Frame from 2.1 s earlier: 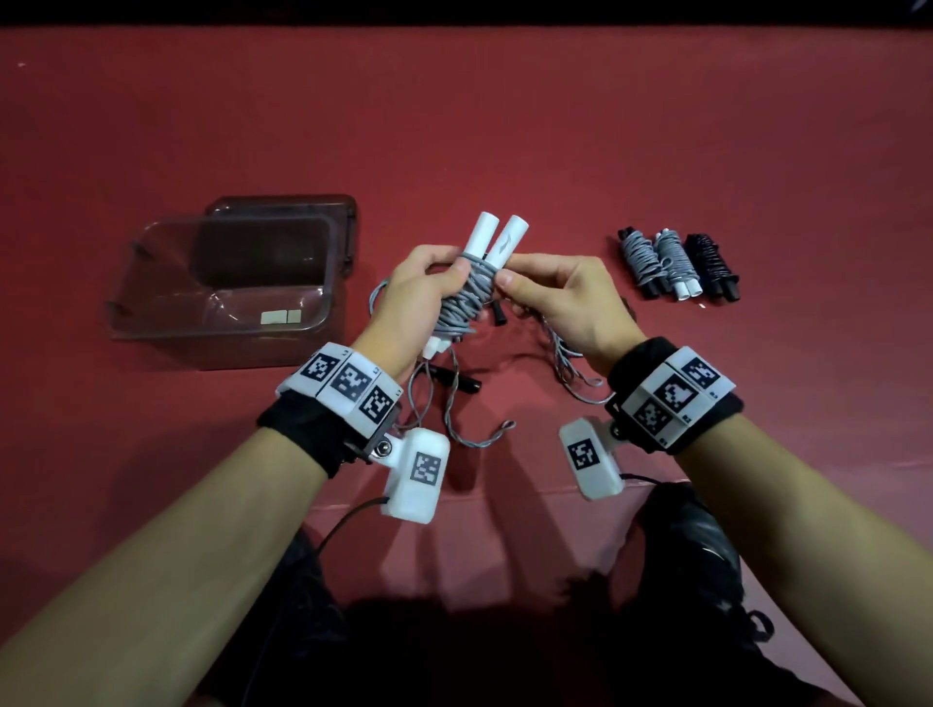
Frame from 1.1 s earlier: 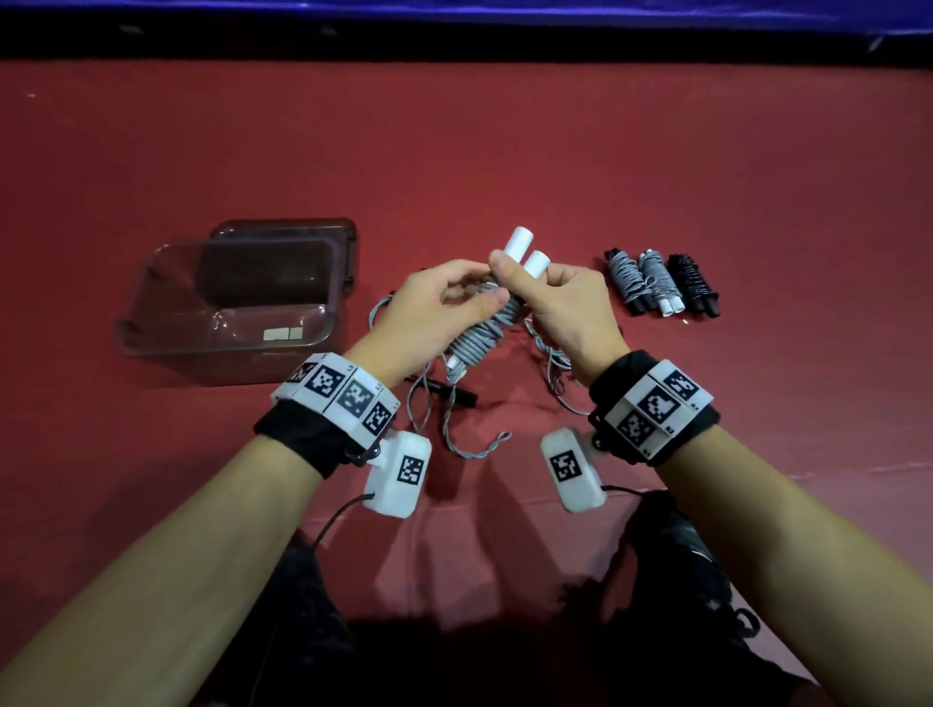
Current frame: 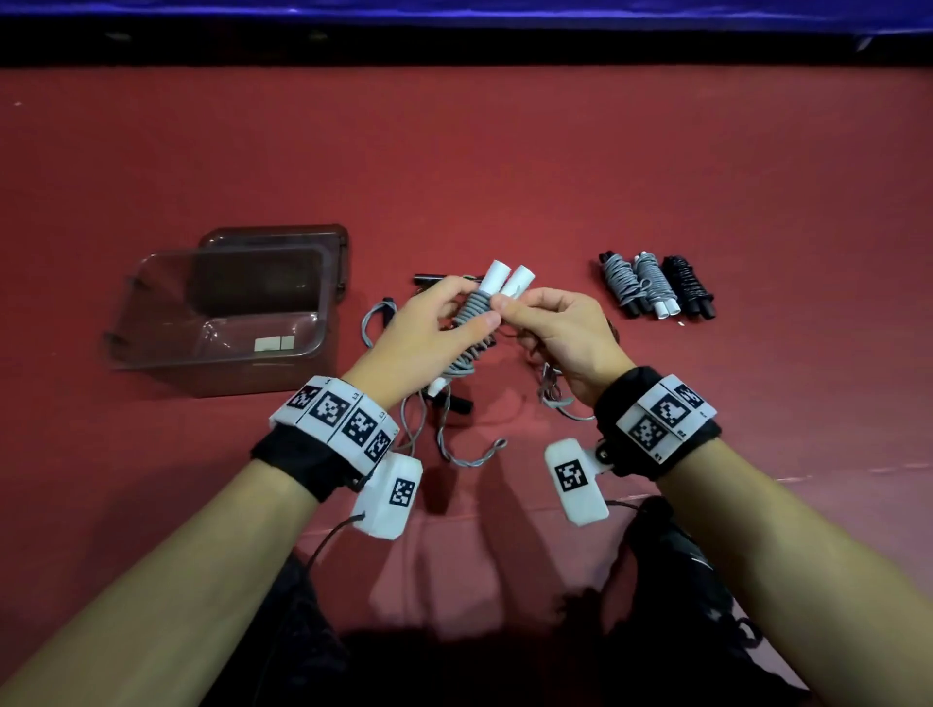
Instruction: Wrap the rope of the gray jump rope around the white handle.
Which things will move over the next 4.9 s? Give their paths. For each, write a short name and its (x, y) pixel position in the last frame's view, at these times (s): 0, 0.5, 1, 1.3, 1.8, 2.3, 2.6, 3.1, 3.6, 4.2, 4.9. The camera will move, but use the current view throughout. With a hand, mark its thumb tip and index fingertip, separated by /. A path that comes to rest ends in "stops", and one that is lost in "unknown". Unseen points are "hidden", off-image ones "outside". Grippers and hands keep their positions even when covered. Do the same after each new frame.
gray jump rope with white handles: (472, 324) (448, 334) (460, 337) (487, 325) (451, 319) (457, 328) (458, 325) (453, 352) (475, 356) (441, 341) (441, 348)
left hand: (493, 316)/(492, 300) (452, 280)/(472, 306) (475, 292)/(497, 327) (493, 296)/(485, 281) (447, 295)/(454, 282) (456, 291)/(452, 297) (458, 295)/(455, 293) (469, 314)/(492, 337) (498, 336)/(499, 313) (441, 280)/(456, 311) (450, 296)/(473, 326)
right hand: (495, 299)/(515, 316) (482, 323)/(487, 312) (494, 322)/(481, 293) (504, 312)/(514, 310) (491, 301)/(503, 283) (487, 314)/(497, 336) (476, 320)/(506, 352) (485, 328)/(477, 301) (494, 299)/(510, 335) (493, 327)/(482, 324) (489, 315)/(486, 310)

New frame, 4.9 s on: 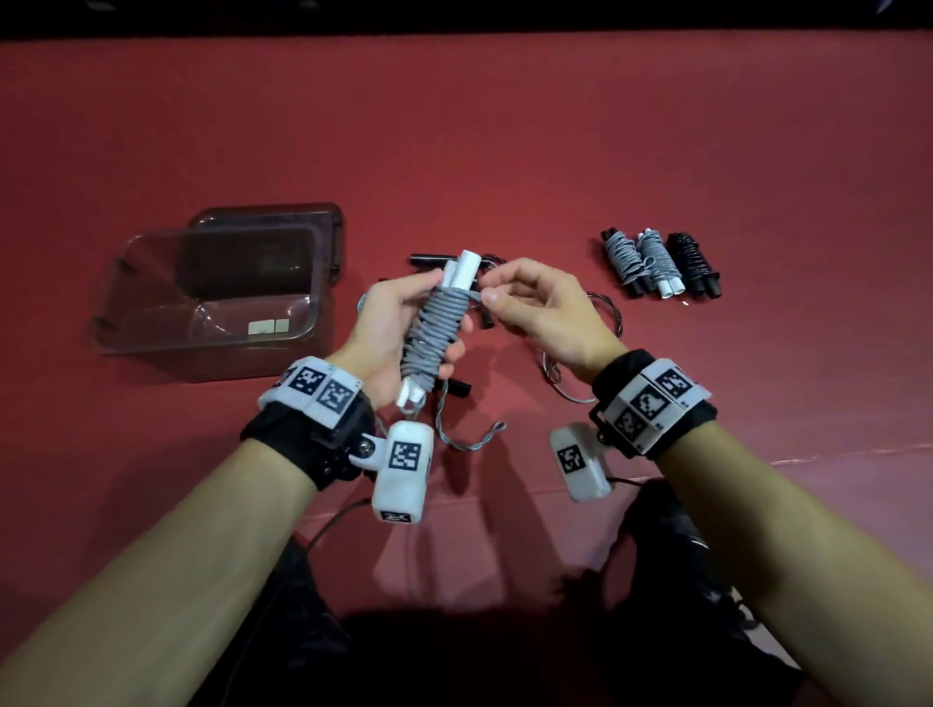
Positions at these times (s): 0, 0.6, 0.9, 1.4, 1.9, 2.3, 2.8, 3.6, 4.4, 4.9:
gray jump rope with white handles: (436, 329) (461, 320) (445, 328) (448, 345) (469, 334) (454, 334) (459, 334) (444, 353) (454, 358) (451, 347)
left hand: (444, 275)/(469, 306) (497, 289)/(485, 299) (461, 282)/(472, 296) (450, 298)/(479, 321) (482, 276)/(476, 292) (458, 294)/(474, 300) (474, 281)/(470, 287) (466, 277)/(456, 300) (471, 295)/(481, 302) (471, 287)/(467, 293)
right hand: (485, 295)/(482, 289) (496, 280)/(498, 302) (491, 300)/(480, 293) (483, 304)/(472, 292) (492, 294)/(488, 303) (488, 303)/(478, 299) (481, 296)/(480, 303) (468, 311)/(473, 319) (479, 303)/(491, 299) (476, 306)/(472, 278)

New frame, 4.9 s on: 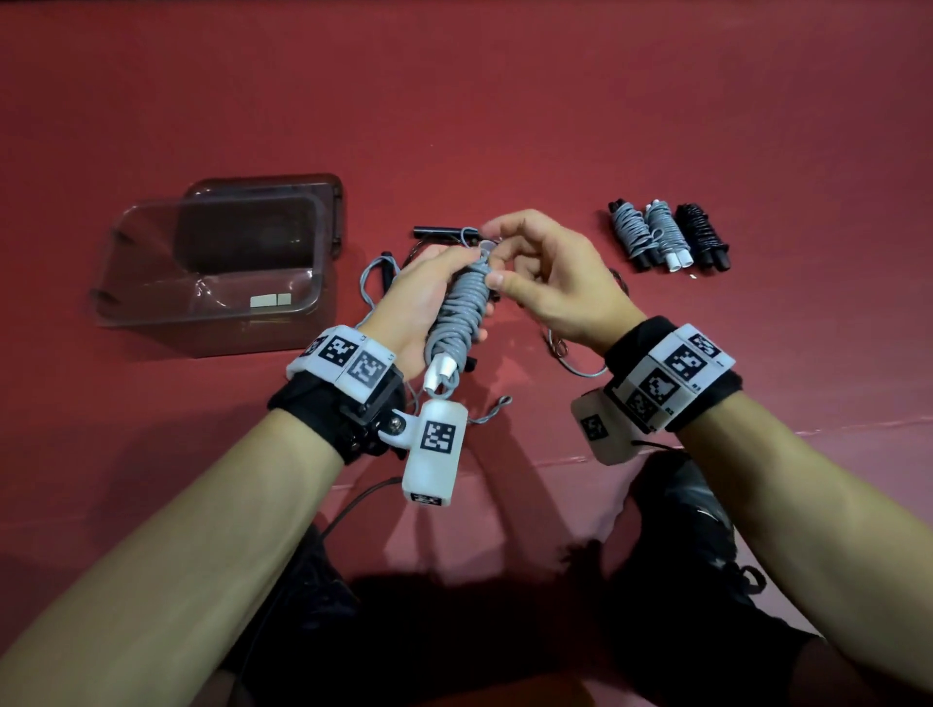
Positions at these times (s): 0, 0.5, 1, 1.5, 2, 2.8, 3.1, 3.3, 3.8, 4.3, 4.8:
gray jump rope with white handles: (459, 318) (460, 325) (461, 335) (458, 330) (456, 297) (463, 310) (454, 300) (457, 308) (453, 333) (449, 338) (454, 325)
left hand: (480, 255)/(475, 262) (476, 257)/(462, 276) (493, 273)/(470, 281) (468, 260)/(465, 284) (473, 252)/(465, 258) (473, 258)/(480, 266) (484, 243)/(476, 253) (479, 259)/(466, 275) (488, 268)/(470, 289) (483, 268)/(483, 309) (485, 252)/(483, 289)
right hand: (486, 274)/(482, 245) (480, 287)/(471, 273) (487, 314)/(496, 303) (491, 290)/(483, 279) (479, 281)/(479, 281) (479, 280)/(473, 279) (478, 278)/(479, 280) (483, 292)/(486, 294) (495, 312)/(474, 302) (475, 307)/(474, 309) (482, 297)/(470, 294)

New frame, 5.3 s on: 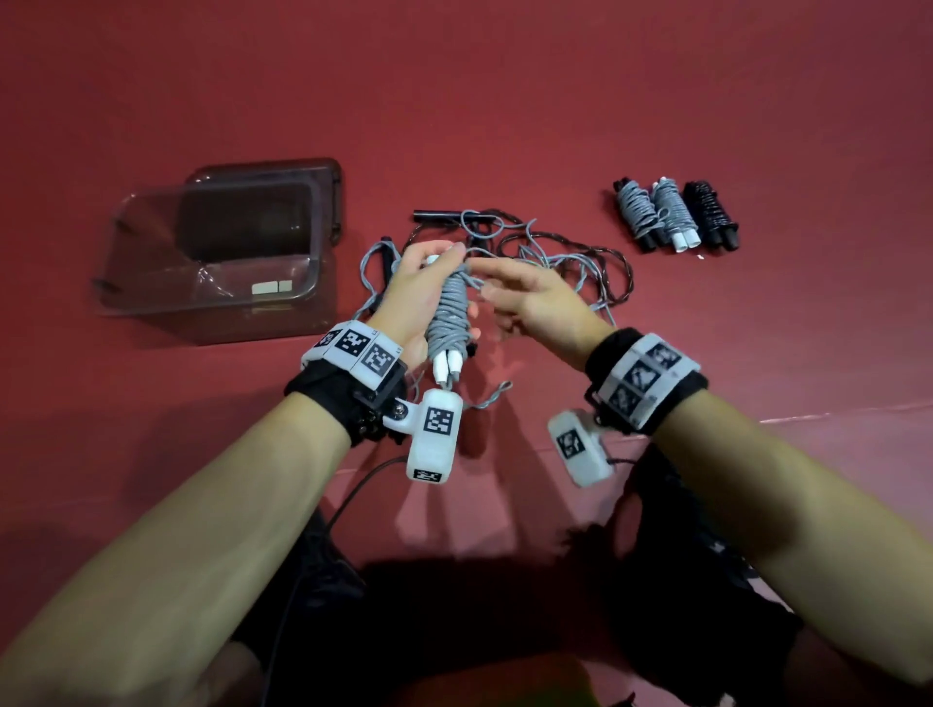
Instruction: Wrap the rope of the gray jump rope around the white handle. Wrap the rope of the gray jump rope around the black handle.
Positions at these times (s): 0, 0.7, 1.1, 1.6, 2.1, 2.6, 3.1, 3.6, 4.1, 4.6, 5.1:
gray jump rope with white handles: (448, 313) (426, 286) (431, 276) (437, 287) (446, 258) (564, 216) (588, 179) (602, 205) (605, 212) stops
gray jump rope with black handles: (378, 274) (378, 274) (378, 274) (378, 274) (378, 274) (378, 274) (378, 274) (378, 274) (378, 274) (396, 307) (417, 312)
left hand: (466, 251)/(459, 255) (417, 224)/(411, 229) (406, 210)/(419, 216) (413, 244)/(426, 237) (407, 221)/(433, 229) (553, 206)/(535, 194) (592, 181)/(573, 178) (590, 179)/(594, 179) (445, 214)/(451, 216) (432, 346)/(404, 350) (387, 327)/(400, 331)
right hand: (480, 291)/(471, 267) (429, 354)/(435, 275) (431, 352)/(444, 273) (433, 365)/(450, 288) (461, 315)/(472, 247) (579, 192)/(578, 191) (607, 196)/(610, 185) (612, 227)/(616, 229) (514, 236)/(510, 237) (436, 361)/(449, 338) (485, 338)/(507, 354)

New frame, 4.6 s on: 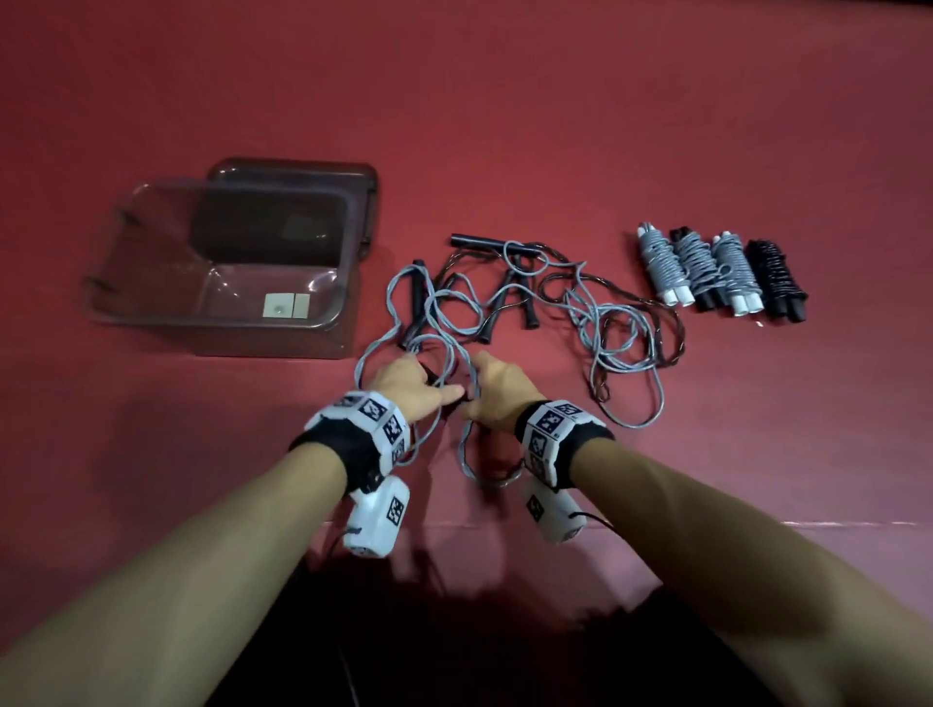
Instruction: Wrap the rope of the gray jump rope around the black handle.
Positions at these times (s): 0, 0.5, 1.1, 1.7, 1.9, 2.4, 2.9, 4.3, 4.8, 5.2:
gray jump rope with black handles: (434, 364) (466, 373) (465, 409) (478, 410) (485, 384) (510, 363) (561, 337) (525, 320) (503, 314) (531, 331)
left hand: (458, 391)/(425, 390) (411, 366)/(426, 374) (481, 394)/(474, 400) (491, 414)/(522, 418) (506, 344)/(540, 360) (477, 327)/(477, 276) (538, 292)/(523, 297) (549, 332)/(542, 337) (526, 300)/(541, 315) (565, 317)/(576, 337)
right hand: (460, 408)/(475, 381) (520, 391)/(541, 411) (511, 456)/(541, 448) (497, 442)/(501, 398) (505, 402)/(498, 369) (524, 337)/(528, 352) (593, 280)/(570, 293) (584, 271)/(590, 291) (594, 271)/(566, 292) (566, 314)/(573, 344)

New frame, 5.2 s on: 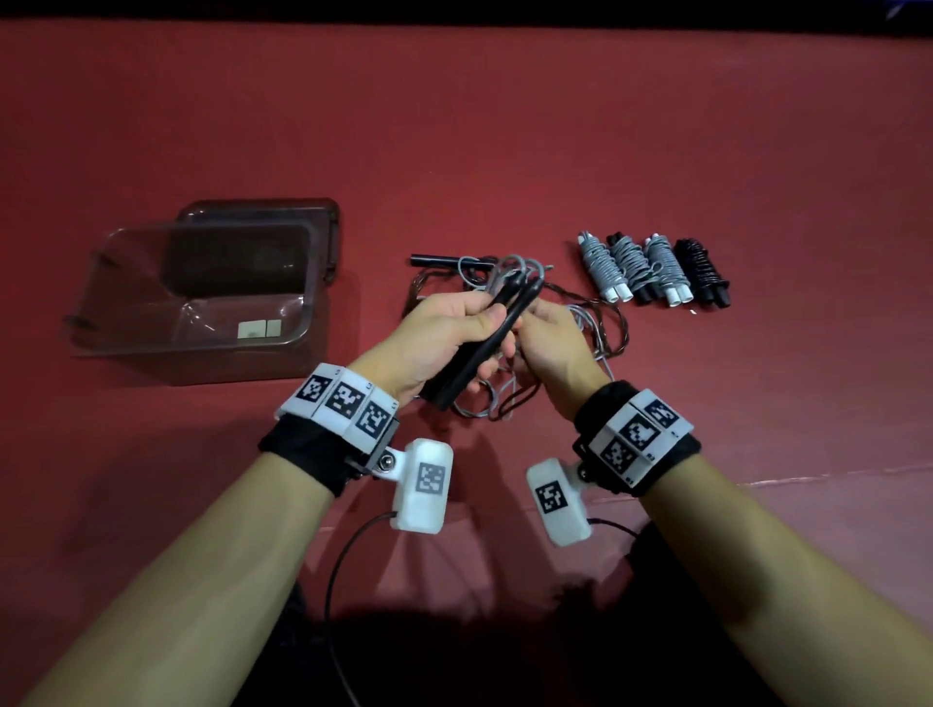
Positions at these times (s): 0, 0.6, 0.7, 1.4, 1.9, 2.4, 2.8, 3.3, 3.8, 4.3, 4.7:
gray jump rope with black handles: (485, 332) (452, 326) (439, 328) (474, 315) (473, 341) (464, 280) (475, 312) (546, 338) (491, 327) (453, 316) (525, 399)
left hand: (502, 310)/(512, 326) (464, 300)/(466, 302) (446, 303)/(444, 310) (488, 302)/(490, 313) (470, 354)/(469, 347) (466, 267)/(472, 268) (480, 323)/(474, 309) (532, 344)/(541, 345) (496, 325)/(509, 334) (451, 334)/(450, 333) (504, 411)/(485, 396)
right hand: (507, 310)/(512, 333) (495, 315)/(498, 338) (496, 322)/(507, 345) (508, 300)/(501, 331) (492, 334)/(492, 334) (503, 285)/(482, 295) (468, 350)/(495, 372) (531, 298)/(545, 305) (518, 303)/(516, 324) (480, 371)/(506, 386) (505, 385)/(515, 369)

